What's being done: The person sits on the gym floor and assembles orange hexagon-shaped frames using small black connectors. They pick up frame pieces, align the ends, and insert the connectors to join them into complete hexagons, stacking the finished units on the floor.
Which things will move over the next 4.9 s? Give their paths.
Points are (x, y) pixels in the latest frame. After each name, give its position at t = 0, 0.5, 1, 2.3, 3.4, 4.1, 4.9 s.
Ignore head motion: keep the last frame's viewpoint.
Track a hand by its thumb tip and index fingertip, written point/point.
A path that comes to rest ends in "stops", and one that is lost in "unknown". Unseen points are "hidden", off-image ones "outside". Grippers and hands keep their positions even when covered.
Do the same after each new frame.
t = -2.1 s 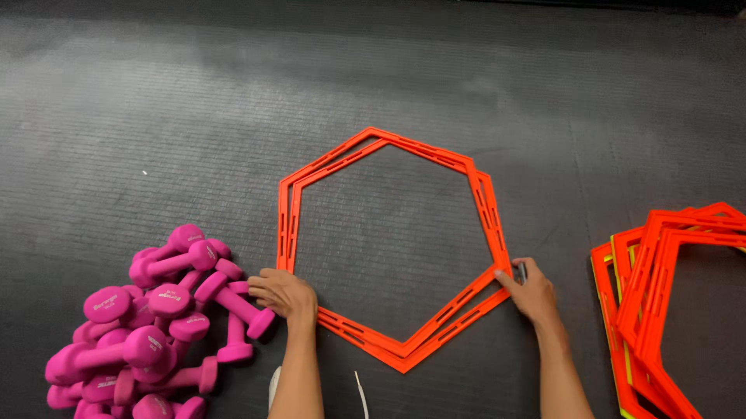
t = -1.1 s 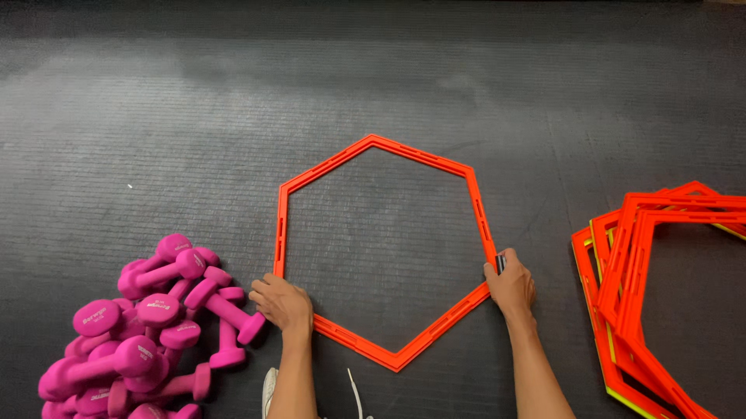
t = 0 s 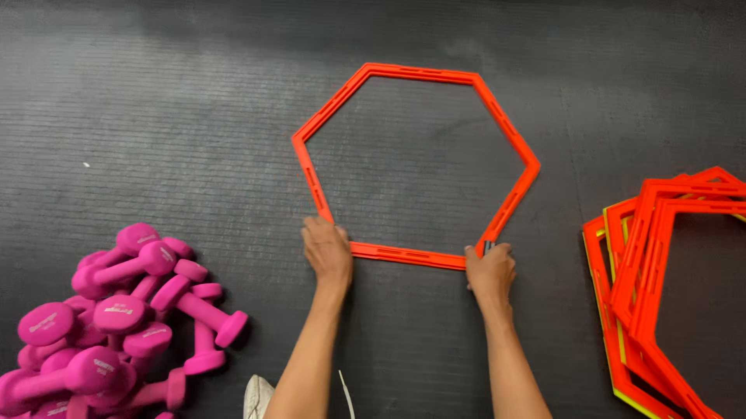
stack of orange hexagon frames: (416, 163) (466, 157) (454, 151) (458, 156) stops
orange hexagon frame: (708, 291) (708, 291) (708, 291) (708, 291) outside outside (425, 283)
orange hexagon frame: hidden hidden hidden hidden hidden outside (425, 297)
small black connector clip: (488, 247) (543, 248) (532, 234) (344, 280) (307, 312) stops
small black connector clip: hidden hidden hidden hidden outside outside (622, 373)
left hand: (335, 228)/(327, 228) (396, 226)/(379, 225) (393, 228)/(371, 209) (329, 338)/(312, 351) (364, 328)/(347, 336) (361, 327)/(350, 326) (292, 298)/(328, 320)
right hand: (470, 250)/(493, 255) (525, 247)/(545, 248) (518, 237)/(536, 237) (347, 291)/(361, 280) (618, 322)/(663, 311) (680, 290)/(674, 330) outside

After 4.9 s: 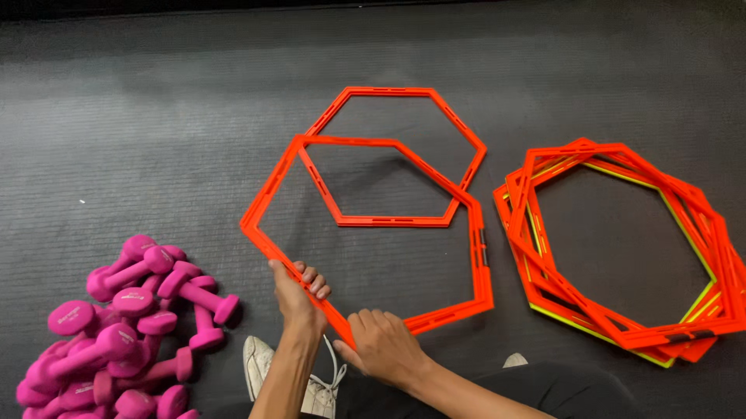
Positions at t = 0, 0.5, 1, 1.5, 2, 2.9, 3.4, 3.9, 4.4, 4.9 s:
orange hexagon frame: (371, 239) (333, 228) (433, 139) (601, 129) (441, 141) (258, 155) (421, 147) (226, 174) (137, 167) outside
orange hexagon frame: (368, 243) (328, 234) (294, 218) (279, 233) (300, 240) (342, 254) (336, 239) (293, 225) (157, 184) outside
small black connector clip: (480, 247) (443, 226) (414, 232) (424, 198) (442, 235) (461, 273) (476, 274) (446, 228) (394, 196) (215, 263)
left hand: (271, 259)/(300, 270) (230, 264)/(274, 263) (227, 242)/(255, 267) (189, 265)/(144, 264) (260, 239)/(244, 224) (452, 231)/(461, 232) (476, 242)/(476, 249) (432, 205)/(437, 212) (353, 157)/(360, 166) (169, 172)/(212, 173)
right hand: (334, 343)/(358, 333) (331, 314)/(336, 312) (476, 264)/(462, 282) outside/(676, 305) unknown

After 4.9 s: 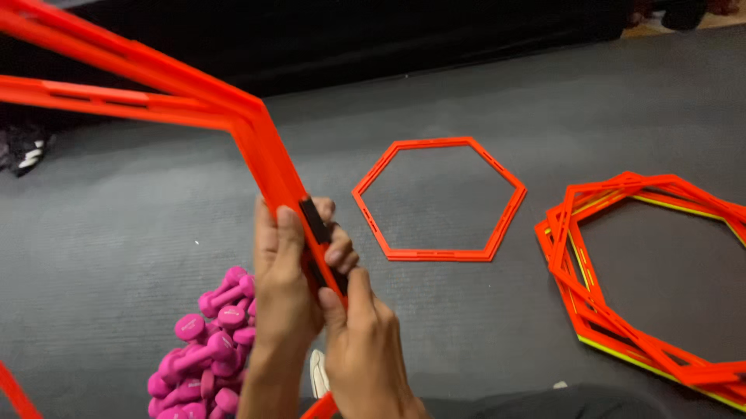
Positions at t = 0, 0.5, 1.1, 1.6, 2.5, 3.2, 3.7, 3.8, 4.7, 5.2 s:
orange hexagon frame: (128, 256) (260, 333) (270, 353) (268, 369) (271, 360) (271, 362) (276, 359) (275, 358) (267, 364) (269, 363)
orange hexagon frame: (134, 285) (282, 361) (308, 377) (305, 388) (300, 390) (300, 394) (304, 389) (304, 389) (296, 390) (297, 392)
small black connector clip: (323, 239) (442, 307) (433, 317) (427, 320) (419, 314) (420, 334) (421, 332) (422, 332) (418, 319) (418, 322)
left hand: (292, 211)/(310, 211) (423, 284)/(427, 278) (413, 293)/(422, 288) (404, 295)/(416, 295) (398, 289)/(409, 292) (390, 295)/(410, 300) (391, 294)/(411, 301) (392, 294)/(412, 301) (395, 286)/(409, 299) (395, 288)/(409, 304)
right hand: (331, 292)/(342, 289) (445, 335)/(446, 337) (436, 343)/(448, 342) (428, 339)/(440, 336) (423, 324)/(427, 344) (424, 311)/(424, 337) (421, 303)/(417, 328) (423, 307)/(415, 325) (431, 329)/(431, 354) (432, 331)/(432, 354)

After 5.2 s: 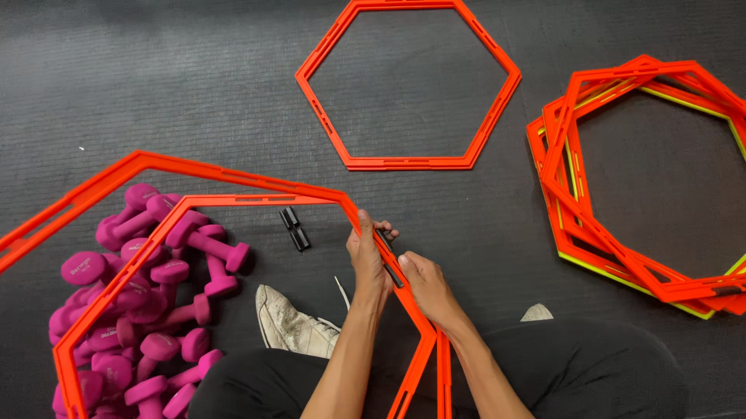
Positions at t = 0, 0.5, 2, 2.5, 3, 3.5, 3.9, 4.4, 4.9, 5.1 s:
orange hexagon frame: (195, 314) (191, 314) (180, 330) (180, 329) (181, 341) (184, 335) (199, 350) (272, 203) (396, 73) (406, 65)
orange hexagon frame: (239, 342) (239, 341) (227, 339) (234, 343) (236, 341) (234, 338) (234, 341) (243, 337) (244, 291) (252, 265)
small black connector clip: (388, 247) (394, 250) (381, 247) (383, 244) (379, 246) (378, 246) (385, 260) (394, 279) (399, 272) (408, 270)
left hand: (359, 208)/(378, 226) (381, 218)/(378, 225) (360, 223)/(355, 221) (362, 223)/(352, 215) (347, 213)/(362, 215) (348, 215)/(362, 218) (352, 217)/(371, 219) (357, 223)/(379, 221) (362, 222)/(379, 223) (372, 218)/(390, 223)
right hand: (404, 255)/(404, 281) (404, 252)/(405, 282) (396, 258)/(385, 272) (395, 258)/(385, 260) (392, 258)/(383, 261) (391, 256)/(383, 257) (391, 265)/(389, 269) (481, 181)/(476, 198) (524, 84)/(524, 96) (516, 83)/(514, 94)

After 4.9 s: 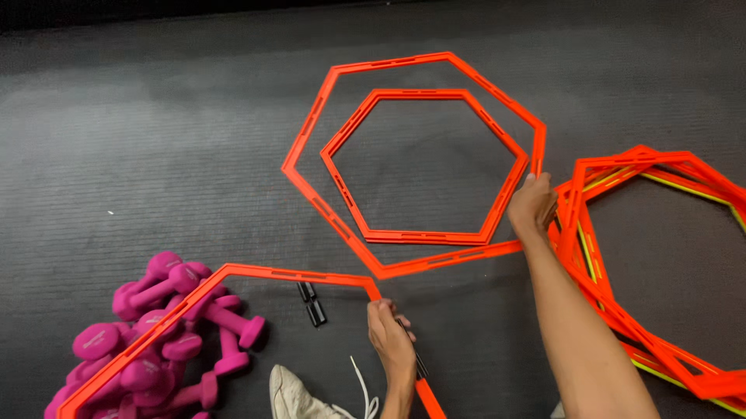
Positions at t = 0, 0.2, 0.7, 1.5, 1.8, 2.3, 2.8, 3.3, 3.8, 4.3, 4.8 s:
orange hexagon frame: (256, 378) (267, 349) (281, 335) (281, 334) (282, 334) (274, 373) outside outside stops
small black connector clip: (418, 361) (428, 359) (424, 329) hidden hidden (435, 359) (423, 340) (424, 343) (424, 343) (419, 340) (414, 344)
left hand: (381, 305)/(397, 306) (391, 300)/(408, 306) (403, 306)/(419, 310) (405, 308)/(421, 313) (406, 310)/(421, 314) (411, 311)/(397, 297) (403, 301)/(403, 292) (405, 297)/(410, 303) (402, 298)/(414, 294) (388, 298)/(418, 312) (390, 298)/(391, 342)
right hand: (534, 175)/(535, 185) (526, 172)/(524, 182) (503, 187)/(505, 192) (501, 202)/(511, 204) (502, 202)/(510, 205) (466, 237)/(472, 232) (425, 356)/(423, 361) (426, 334)/(410, 354) (425, 324)/(413, 347) (417, 352)/(417, 359) (421, 356)/(418, 391)

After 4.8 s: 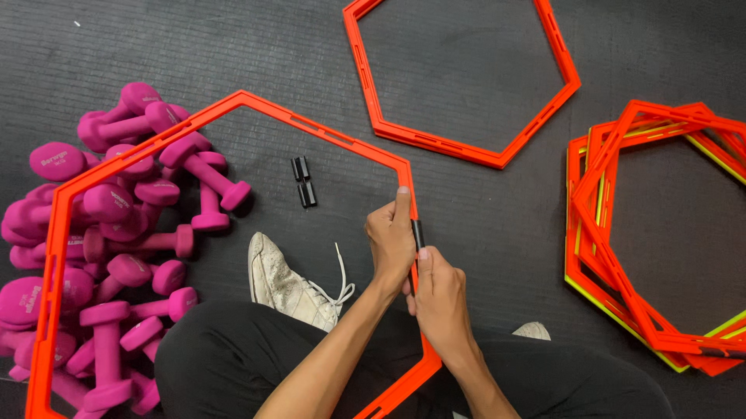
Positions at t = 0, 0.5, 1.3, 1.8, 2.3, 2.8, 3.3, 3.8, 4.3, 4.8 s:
orange hexagon frame: (239, 270) (241, 271) (198, 251) (169, 275) (163, 295) (158, 265) (158, 275) (204, 313) (241, 307) (231, 333)
small black connector clip: (418, 239) (418, 239) (405, 241) (402, 241) (396, 240) (396, 241) (395, 239) (412, 231) (434, 226) hidden
left hand: (404, 188)/(395, 231) (403, 184)/(427, 205) (381, 176)/(406, 198) (354, 172)/(389, 200) (343, 181)/(382, 203) (344, 184)/(379, 202) (349, 182)/(381, 204) (372, 175)/(400, 201) (419, 182)/(438, 188) (398, 178)/(402, 197)
right hand: (423, 251)/(410, 283) (429, 242)/(405, 277) (422, 254)/(408, 280) (410, 264)/(416, 275) (398, 268)/(403, 271) (393, 267)/(401, 275) (393, 267)/(403, 274) (411, 252)/(419, 255) (422, 236)/(434, 229) (406, 244)/(415, 236)

